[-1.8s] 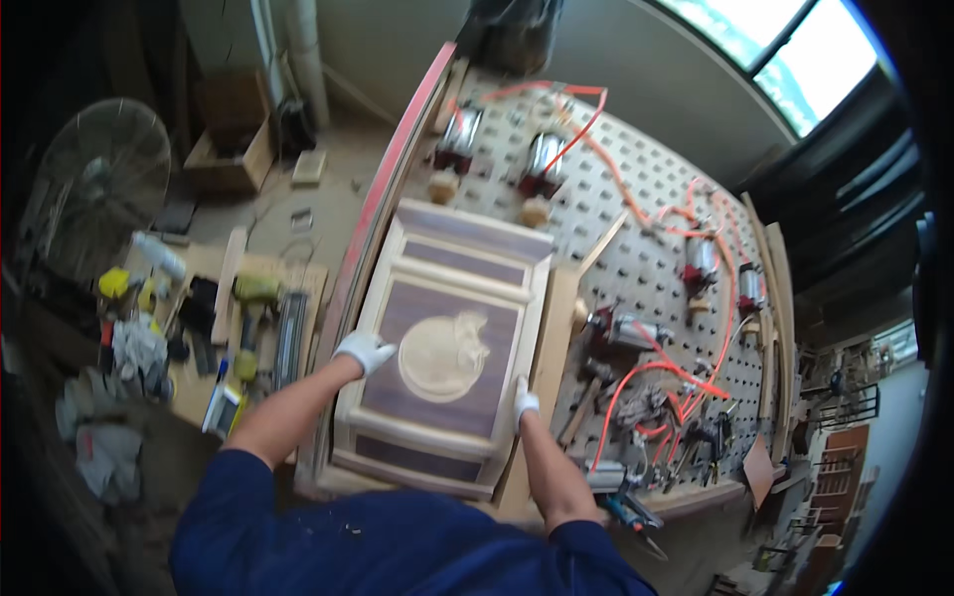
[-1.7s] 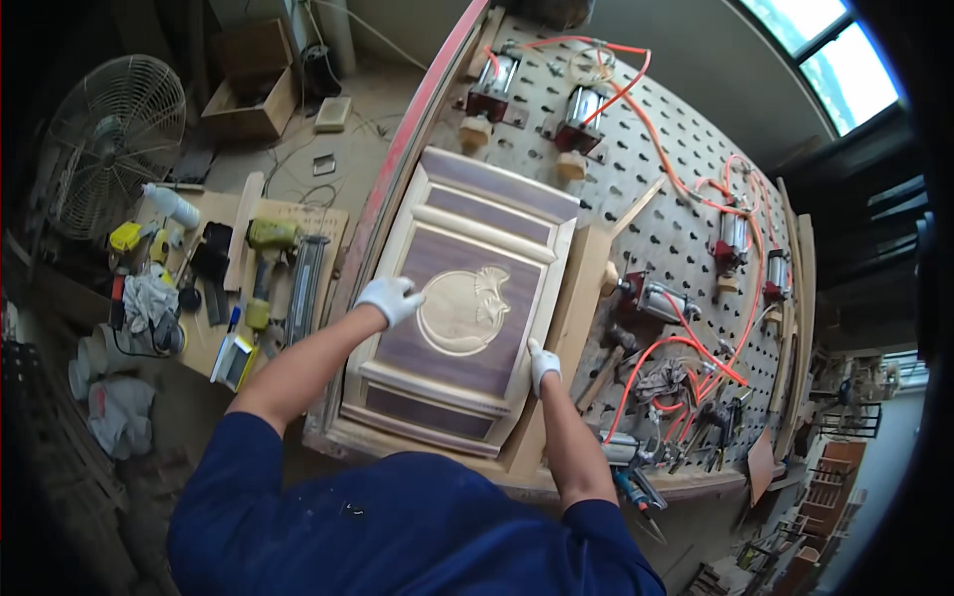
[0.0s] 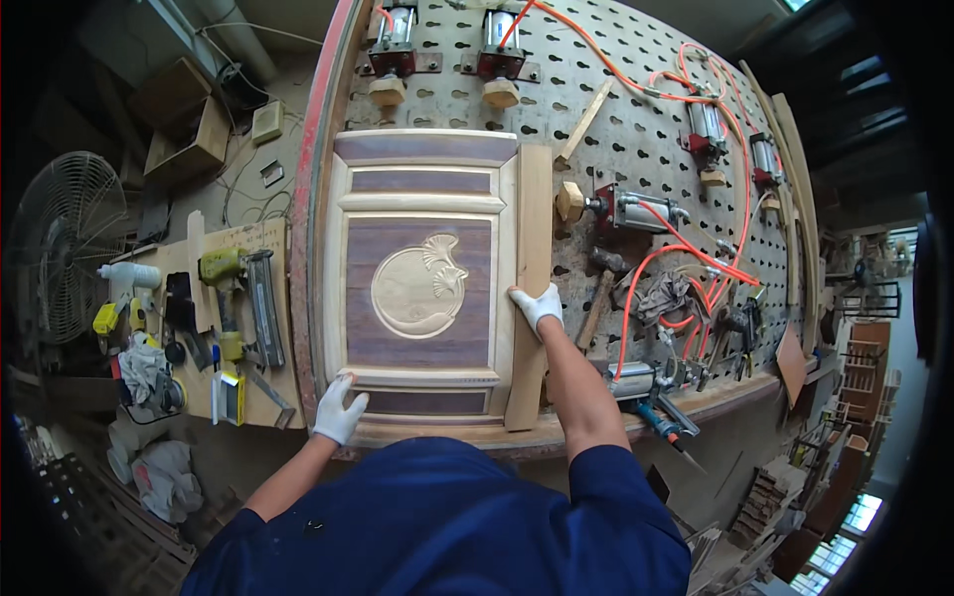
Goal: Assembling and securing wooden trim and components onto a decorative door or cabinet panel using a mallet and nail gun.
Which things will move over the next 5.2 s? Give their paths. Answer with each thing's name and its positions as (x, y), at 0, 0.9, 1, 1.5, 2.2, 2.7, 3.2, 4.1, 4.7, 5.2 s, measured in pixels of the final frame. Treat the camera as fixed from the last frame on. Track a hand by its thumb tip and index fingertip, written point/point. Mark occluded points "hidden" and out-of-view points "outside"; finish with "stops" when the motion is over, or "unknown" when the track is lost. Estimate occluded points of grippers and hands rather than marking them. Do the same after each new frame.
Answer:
wooden-handled hammer: (601, 292) (601, 292) (601, 292) (601, 292) (601, 292) (601, 292) (601, 292) (572, 272) (613, 284) (592, 275)
left hand: (366, 395)/(356, 373) (432, 414)/(422, 397) (443, 410)/(431, 397) (446, 430)/(414, 424) (444, 432)/(409, 440) (444, 429)/(411, 440) (440, 432)/(406, 442) (389, 409)/(371, 390) (392, 373)/(365, 355) (428, 338)/(394, 302)
right hand: (514, 290)/(534, 287) (750, 393)/(751, 386) (744, 385)/(743, 380) (696, 358)/(700, 359) (696, 361)/(699, 364) (699, 361)/(703, 365) (632, 335)/(626, 321) (568, 292)/(571, 293) (599, 286)/(600, 287) (584, 290)/(590, 284)

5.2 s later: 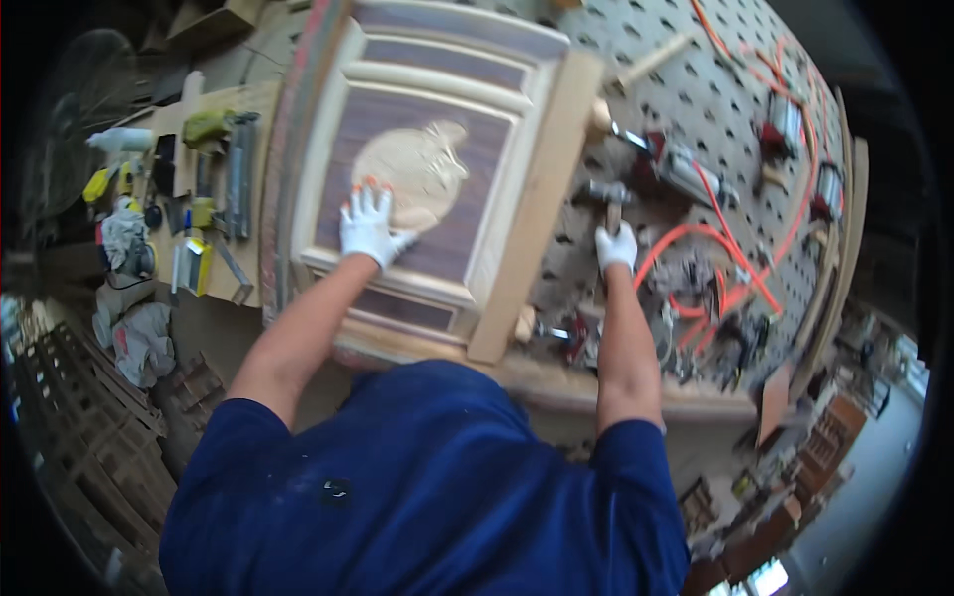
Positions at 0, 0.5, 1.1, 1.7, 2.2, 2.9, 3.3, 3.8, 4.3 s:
wooden-handled hammer: (613, 221) (614, 238) (614, 238) (614, 238) (614, 238) (614, 238) (614, 238) (618, 238) (587, 332)
left hand: (411, 235)/(384, 188) (404, 237)/(381, 201) (390, 321)/(358, 302) (381, 334)/(349, 338) (381, 336)/(347, 338) (386, 331)/(352, 337) (389, 335)/(353, 340) (391, 351)/(358, 344) (371, 365)/(355, 346)
right hand: (599, 233)/(609, 229) (698, 347)/(703, 343) (671, 352)/(674, 349) (693, 355)/(692, 356) (695, 358)/(695, 358) (691, 357)/(689, 357) (660, 276)/(655, 264) (602, 230)/(602, 233) (575, 302)/(577, 305)

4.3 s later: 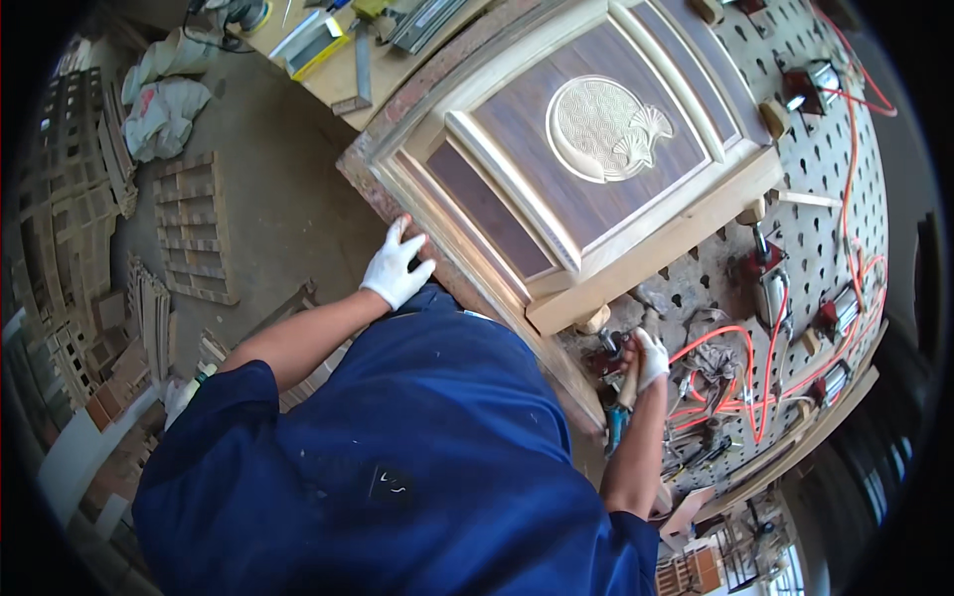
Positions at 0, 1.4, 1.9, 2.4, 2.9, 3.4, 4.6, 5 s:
wooden-handled hammer: (637, 358) (672, 268) (606, 381) (643, 343) (632, 297) (770, 9) hidden (747, 185)
short wooden stick: (808, 198) (808, 198) (798, 192) (813, 114) outside outside outside outside
left hand: (428, 264)/(420, 235) (626, 78)/(633, 51) (761, 190)/(760, 173) unknown
right hand: (637, 326)/(634, 330) (649, 281)/(651, 281) (584, 388)/(598, 374) (621, 348)/(625, 339) (605, 315)/(609, 316) (770, 30)/(770, 35) (745, 4)/(749, 8) (729, 202)/(731, 207)

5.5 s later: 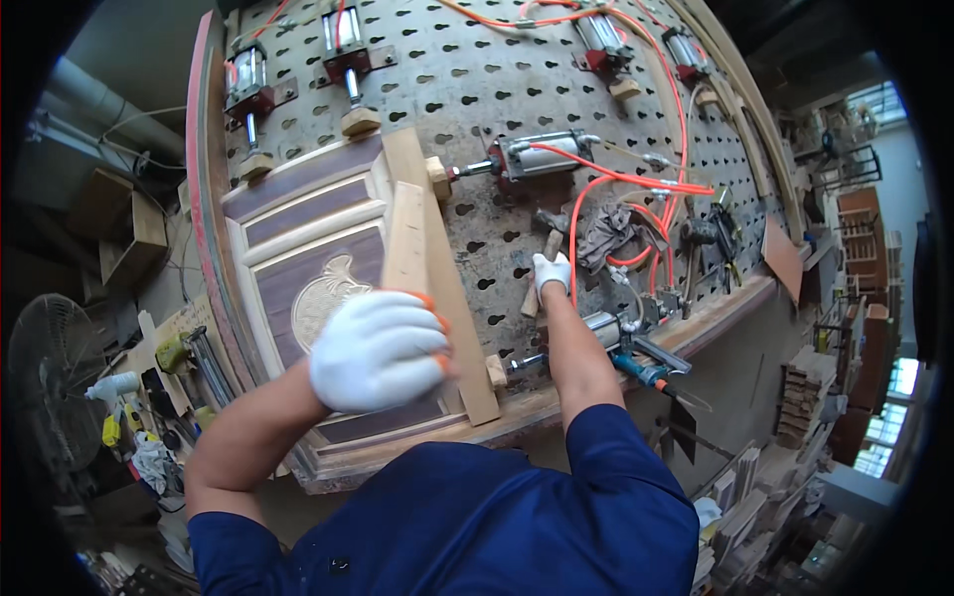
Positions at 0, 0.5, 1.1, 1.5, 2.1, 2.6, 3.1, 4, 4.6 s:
short wooden stick: (407, 253) (520, 260) (524, 260) (512, 269) stops
teal pneumatic nail gun: (645, 364) (647, 357) (667, 376) (534, 323) (404, 163) (397, 168) (293, 204) (219, 230) (226, 235)
left hand: (447, 360)/(438, 357) (531, 351)/(537, 345) (534, 348)/(536, 321) (298, 300)/(278, 281) (272, 317)/(253, 297) (268, 317)/(252, 301) (270, 313)/(255, 303) stops
right hand: (540, 259)/(551, 253) (629, 367)/(632, 356) (683, 396)/(682, 374) (542, 324)/(537, 313) (410, 152)/(412, 163) (405, 159)/(407, 167) (307, 194)/(313, 194) (233, 219)/(238, 218) (240, 227)/(246, 224)

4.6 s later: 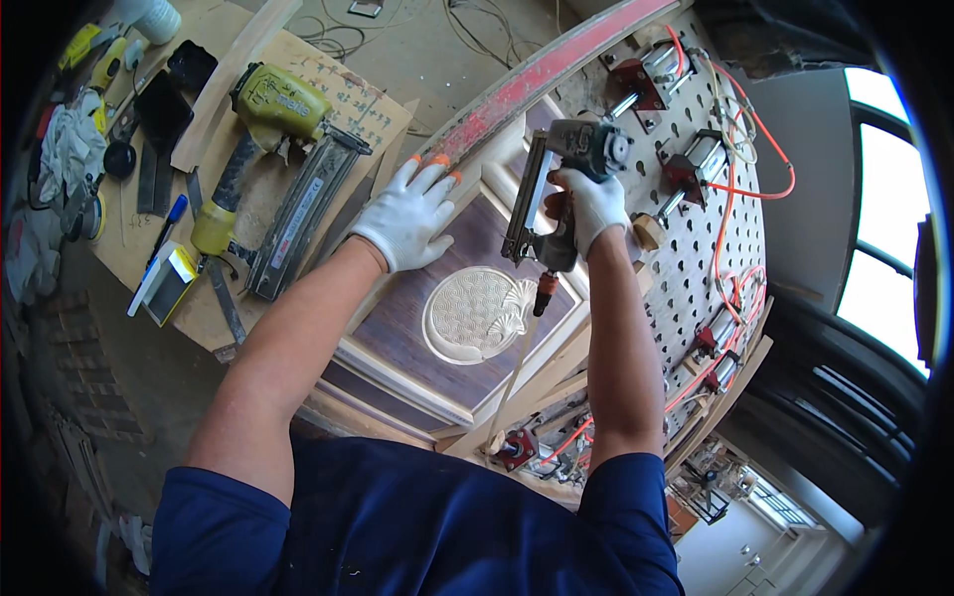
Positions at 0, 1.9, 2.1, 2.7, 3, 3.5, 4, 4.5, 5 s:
teal pneumatic nail gun: (566, 182) (613, 366) (533, 460) (457, 460) (457, 459) (364, 407) (354, 401) (329, 429) (313, 419)
left hand: (446, 234)/(443, 204) (434, 211)/(435, 190) (460, 228)/(469, 202) (436, 207)/(439, 181) (433, 205)/(434, 179) (441, 229)/(440, 194) (445, 244)/(461, 194) (444, 239)/(457, 195) (457, 225)/(480, 173)
right hand: (559, 177)/(558, 177) (608, 360)/(606, 353) (519, 466)/(525, 451) (447, 474)/(477, 451) (446, 477)/(477, 453) (352, 416)/(350, 403) (338, 407)/(335, 398) (330, 438)/(325, 406) (310, 426)/(306, 392)

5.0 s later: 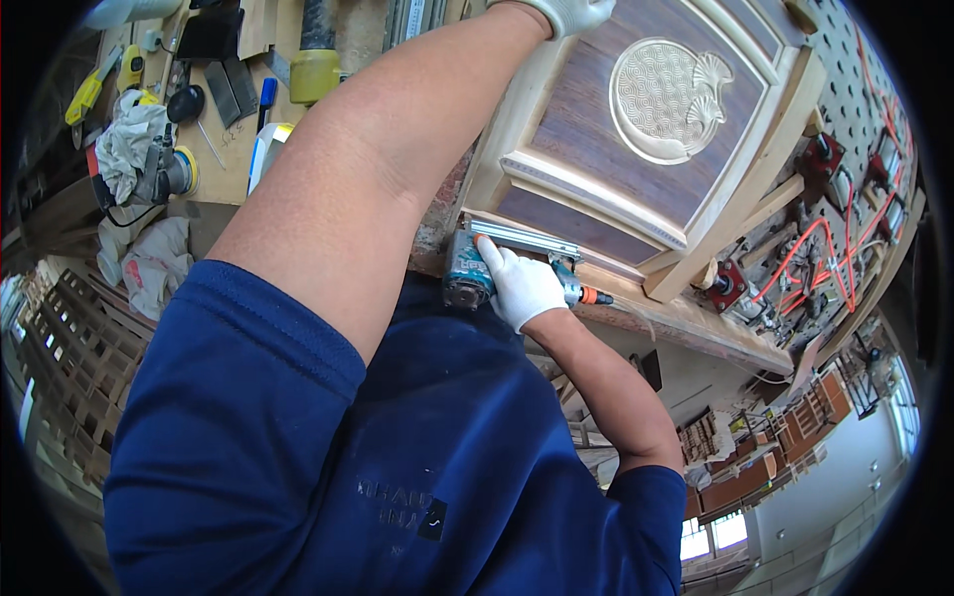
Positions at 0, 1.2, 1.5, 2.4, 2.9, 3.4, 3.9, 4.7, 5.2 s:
teal pneumatic nail gun: (499, 268) (634, 320) (636, 316) (743, 437) (757, 363) (756, 352) stops
gray cloth rag: (805, 262) (805, 262) (805, 262) (805, 262) (805, 262) (805, 262) (805, 260) (706, 272) (674, 291)
left hand: outside outside outside outside (531, 94)/(513, 53) (535, 257)/(509, 225) (558, 286)/(531, 252) (511, 266)/(488, 239) (463, 259)/(451, 241)
right hand: (496, 281)/(485, 239) (624, 314)/(624, 304) (627, 305)/(626, 298) (723, 420)/(739, 407) (732, 340)/(740, 319) (775, 297)/(779, 299) (789, 260)/(801, 259) (672, 252)/(676, 236) (647, 263)/(655, 245)

